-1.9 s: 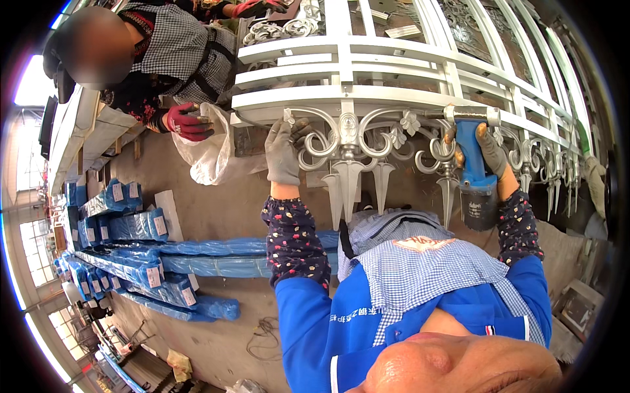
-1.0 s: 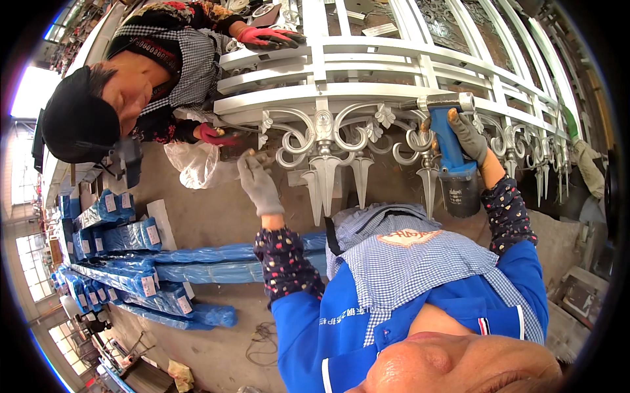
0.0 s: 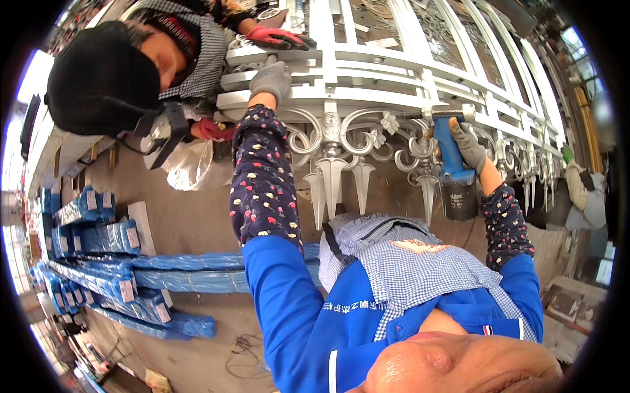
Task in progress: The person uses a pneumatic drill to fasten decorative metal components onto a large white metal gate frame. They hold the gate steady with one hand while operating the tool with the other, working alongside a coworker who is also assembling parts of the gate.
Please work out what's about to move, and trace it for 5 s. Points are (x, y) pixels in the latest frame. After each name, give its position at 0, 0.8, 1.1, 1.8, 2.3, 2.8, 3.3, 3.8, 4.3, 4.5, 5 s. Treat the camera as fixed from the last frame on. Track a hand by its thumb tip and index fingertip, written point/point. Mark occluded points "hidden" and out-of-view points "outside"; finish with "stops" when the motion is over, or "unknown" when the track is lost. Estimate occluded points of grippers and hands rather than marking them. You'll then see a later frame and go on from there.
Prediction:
left hand: (285, 71)/(281, 68) (274, 76)/(269, 71) (268, 73)/(263, 73) (240, 144)/(243, 135) (296, 195)/(305, 205) (326, 207)/(326, 216) (333, 207)/(330, 217) stops
right hand: (455, 119)/(433, 124) (448, 122)/(427, 123) (440, 122)/(421, 120) (452, 127)/(422, 122) (449, 126)/(424, 123) (451, 101)/(416, 95) (372, 66)/(358, 77) (342, 53)/(347, 78) (341, 54)/(349, 82) (341, 53)/(348, 80) (341, 50)/(346, 74)

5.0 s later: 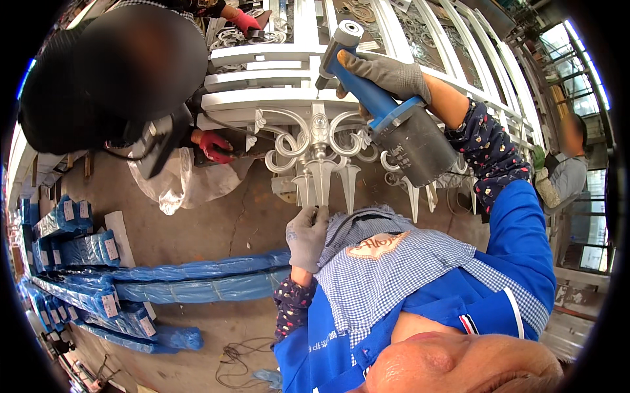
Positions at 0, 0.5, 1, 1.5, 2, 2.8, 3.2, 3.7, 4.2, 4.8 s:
right hand: (339, 51)/(337, 75) (336, 52)/(336, 77) (321, 66)/(323, 79) (320, 65)/(323, 80) (327, 63)/(324, 81) (376, 105)/(358, 109) (369, 87)/(348, 100) (354, 88)/(340, 107) (344, 93)/(335, 99) (344, 96)/(333, 98)

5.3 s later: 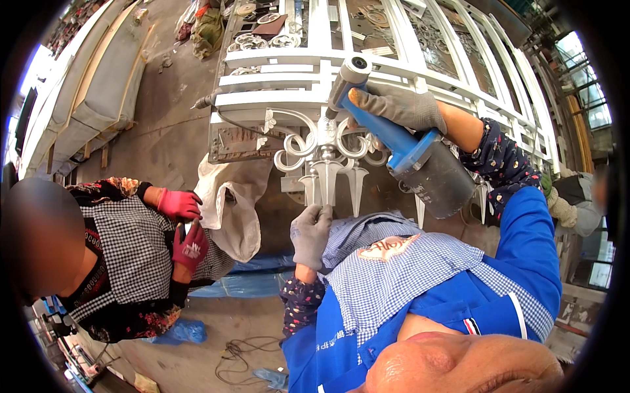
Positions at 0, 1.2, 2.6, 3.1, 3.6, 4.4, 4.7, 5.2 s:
left hand: (327, 208)/(324, 221) (327, 210)/(324, 221) (310, 201)/(312, 212) (341, 216)/(345, 207) (456, 233)/(453, 240) (477, 221)/(477, 225) (486, 226)/(486, 221) (505, 235)/(508, 233)
right hand: (357, 95)/(344, 101) (338, 104)/(340, 111) (423, 144)/(394, 130) (508, 212)/(488, 194) (475, 259)/(483, 240) (464, 262)/(464, 254) (476, 258)/(479, 249) (504, 257)/(504, 251)

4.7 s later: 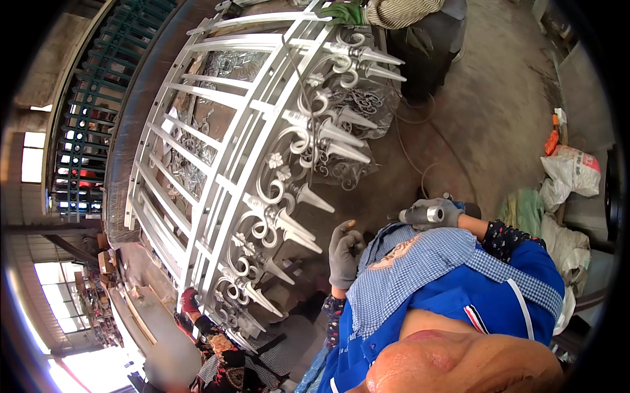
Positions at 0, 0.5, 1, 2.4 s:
left hand: (352, 237)/(354, 223) (403, 186)/(405, 176) (397, 98)/(403, 101) (384, 90)/(386, 91)
right hand: (416, 228)/(414, 210) (453, 171)/(449, 160) (463, 132)/(461, 120) (425, 68)/(418, 65)

